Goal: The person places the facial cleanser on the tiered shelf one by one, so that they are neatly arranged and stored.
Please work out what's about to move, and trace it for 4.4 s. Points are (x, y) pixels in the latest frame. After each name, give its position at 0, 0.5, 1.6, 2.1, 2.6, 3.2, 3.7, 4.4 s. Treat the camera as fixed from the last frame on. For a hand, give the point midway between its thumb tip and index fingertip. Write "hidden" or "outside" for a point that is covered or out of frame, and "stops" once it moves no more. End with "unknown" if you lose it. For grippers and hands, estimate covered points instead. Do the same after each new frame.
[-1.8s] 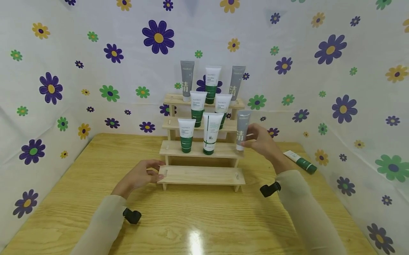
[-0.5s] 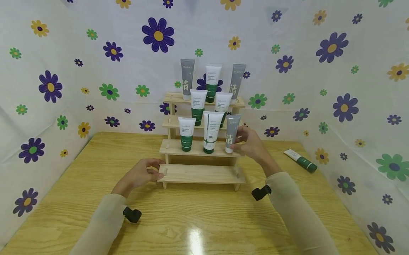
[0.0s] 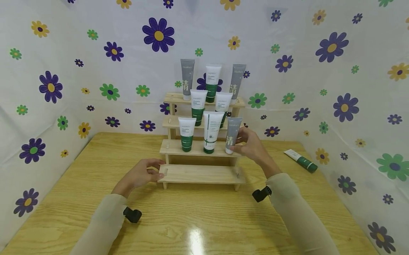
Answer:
white and green facial cleanser tube: (301, 160) (301, 160) (301, 160) (301, 160) (300, 160) (297, 161) (295, 161) (287, 152)
right hand: (232, 140) (232, 140) (260, 143) (291, 152) (305, 157) (301, 162) (298, 164) (289, 155)

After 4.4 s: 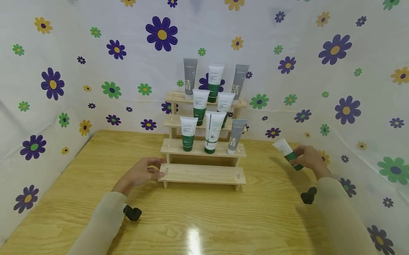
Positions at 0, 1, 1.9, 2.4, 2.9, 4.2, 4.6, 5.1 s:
white and green facial cleanser tube: (288, 153) (280, 149) (271, 150) (264, 154) (256, 155) (236, 159) (230, 158) (222, 159)
right hand: (290, 156) (281, 153) (271, 153) (264, 157) (256, 158) (237, 161) (231, 161) (224, 161)

